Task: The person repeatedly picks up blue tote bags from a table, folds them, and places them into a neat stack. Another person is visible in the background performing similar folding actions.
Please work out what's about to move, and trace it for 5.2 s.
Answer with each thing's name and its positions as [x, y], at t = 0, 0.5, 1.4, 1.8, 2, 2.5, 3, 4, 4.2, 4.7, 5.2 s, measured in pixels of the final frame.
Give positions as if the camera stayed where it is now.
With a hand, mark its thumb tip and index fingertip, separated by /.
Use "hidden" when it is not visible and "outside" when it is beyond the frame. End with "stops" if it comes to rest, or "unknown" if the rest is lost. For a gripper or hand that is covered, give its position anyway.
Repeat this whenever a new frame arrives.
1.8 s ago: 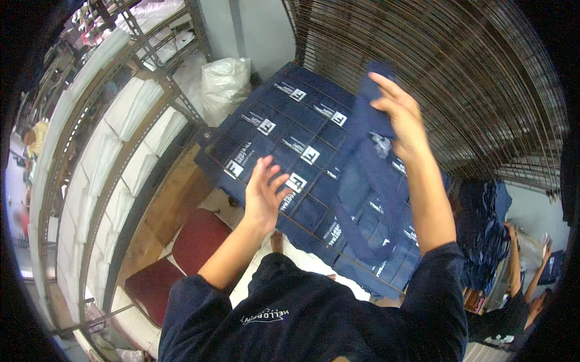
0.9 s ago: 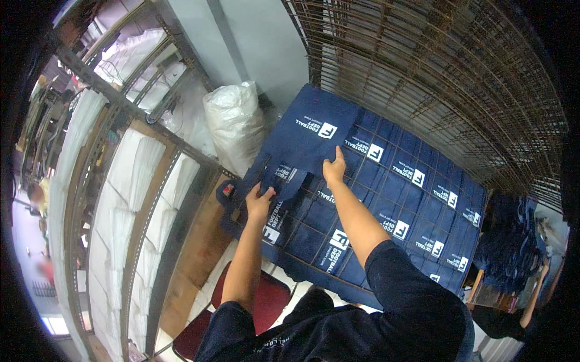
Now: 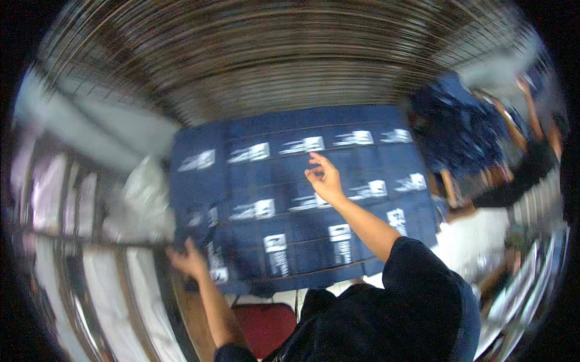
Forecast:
navy tote bag with white logo: hidden [502, 138] [495, 152] [535, 173] [533, 193] [360, 233] [230, 162] [244, 155] stops
left hand: [189, 240]/[168, 247] [276, 284]/[252, 285] [349, 284]/[329, 283] [359, 279]/[345, 274] [351, 282]/[336, 277] [279, 304]/[266, 302] [253, 316]/[243, 315] [259, 318]/[247, 317] [264, 311]/[253, 308] [328, 312]/[317, 311] [355, 312]/[347, 311]
right hand: [307, 171]/[312, 153] [495, 157]/[498, 155] [512, 163]/[510, 160] [546, 163]/[549, 154] [542, 162]/[541, 137] [370, 232]/[323, 233] [287, 185]/[281, 160] [285, 180]/[286, 163] [357, 202]/[355, 191] [414, 199]/[415, 195] [416, 201]/[417, 198]

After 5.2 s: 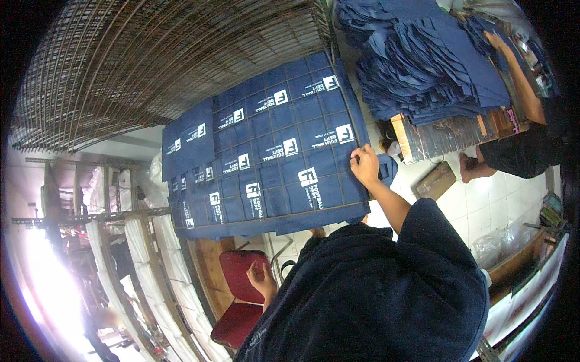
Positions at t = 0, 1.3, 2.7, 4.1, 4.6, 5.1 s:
navy tote bag with white logo: hidden [474, 54] [481, 53] [231, 160] [210, 130] [232, 118]
left hand: [265, 264]/[257, 261] [293, 229]/[285, 230] [276, 225]/[263, 216] [214, 187]/[207, 166] [204, 162]/[194, 151] [219, 247]/[212, 243]
right hand: [354, 157]/[356, 154] [358, 155]/[362, 153] [501, 50]/[502, 44] [289, 179]/[288, 150] [259, 140]/[255, 122] [265, 125]/[264, 110]

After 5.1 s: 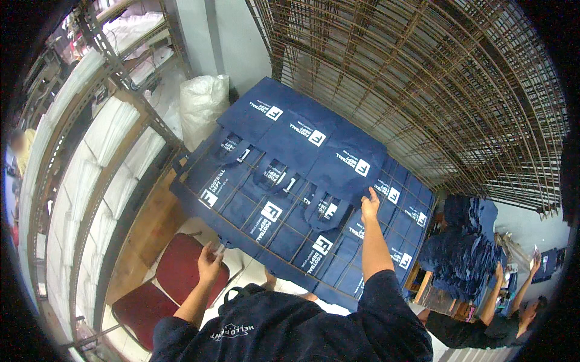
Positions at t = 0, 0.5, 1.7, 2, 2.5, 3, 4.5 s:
navy tote bag with white logo: hidden hidden [501, 281] [499, 283] [502, 330] [455, 334] [392, 194]
left hand: [223, 255]/[213, 241] [224, 271]/[215, 259] [239, 296]/[231, 288] [287, 296]/[283, 287] [451, 293]/[442, 305] [412, 314]/[425, 298] [219, 312]/[212, 307]
right hand: [363, 198]/[371, 186] [361, 195]/[370, 184] [481, 277]/[484, 273] [493, 278]/[492, 274] [498, 325]/[504, 319] [418, 352]/[429, 339] [390, 223]/[396, 211]

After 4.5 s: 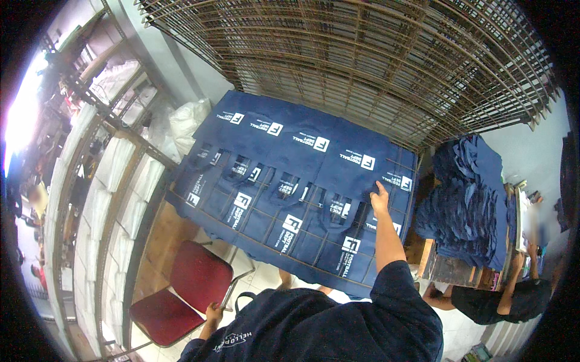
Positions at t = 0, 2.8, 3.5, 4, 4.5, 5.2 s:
navy tote bag with white logo: hidden hidden [511, 229] [507, 239] [503, 306] [409, 305]

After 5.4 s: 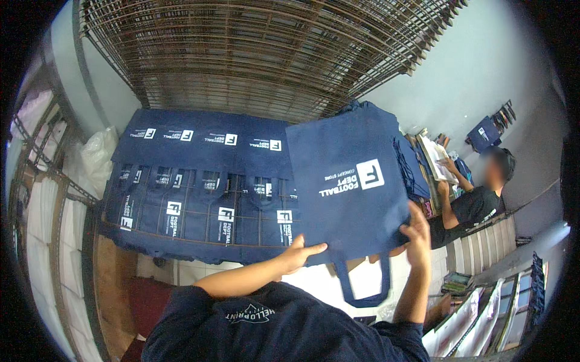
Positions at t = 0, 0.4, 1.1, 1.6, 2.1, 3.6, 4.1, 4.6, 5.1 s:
navy tote bag with white logo: [349, 181] [318, 203] [303, 159] [301, 156] [301, 156] [307, 154] stops
navy tote bag with white logo: hidden hidden hidden hidden hidden [406, 168] [317, 206] [183, 159] [94, 146]
left hand: [322, 244]/[323, 233] [300, 234]/[298, 219] [275, 194]/[261, 174] [226, 291]/[210, 285] [229, 292]/[213, 285] [354, 245]/[356, 230] [217, 226]/[269, 215] [190, 228]/[194, 210] [100, 162]/[103, 158]
right hand: [401, 232]/[403, 203] [349, 235]/[354, 220] [325, 184]/[328, 174] [326, 181]/[326, 171] [326, 180]/[327, 171] [417, 168]/[424, 162] [340, 202]/[341, 171] [152, 164]/[174, 136] [118, 151]/[128, 128]

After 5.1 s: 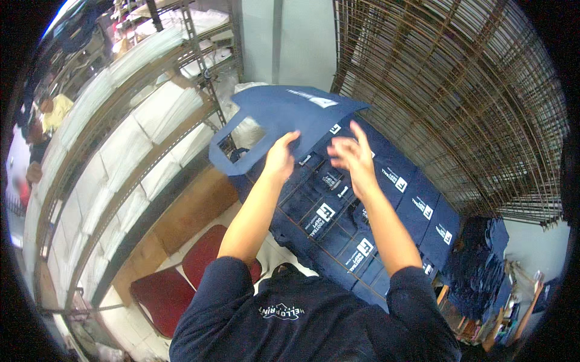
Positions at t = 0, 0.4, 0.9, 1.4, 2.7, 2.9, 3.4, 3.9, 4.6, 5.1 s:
navy tote bag with white logo: [295, 110] [286, 153] [288, 152] [290, 150] stops
left hand: [298, 133]/[301, 129] [283, 179]/[281, 179] [284, 190]/[275, 185] [289, 190]/[278, 185] [285, 189]/[278, 188] [289, 207]/[279, 202] [289, 238]/[284, 234] [257, 260]/[253, 254] [271, 254]/[266, 247] [268, 261]/[264, 255]
right hand: [340, 146]/[352, 128] [386, 252]/[388, 248] [386, 269]/[388, 265] [383, 272]/[385, 269] [383, 277]/[386, 272] [382, 281]/[384, 277] [381, 281]/[384, 278] [396, 313]/[401, 312] [387, 320]/[396, 316] [400, 325]/[407, 322]

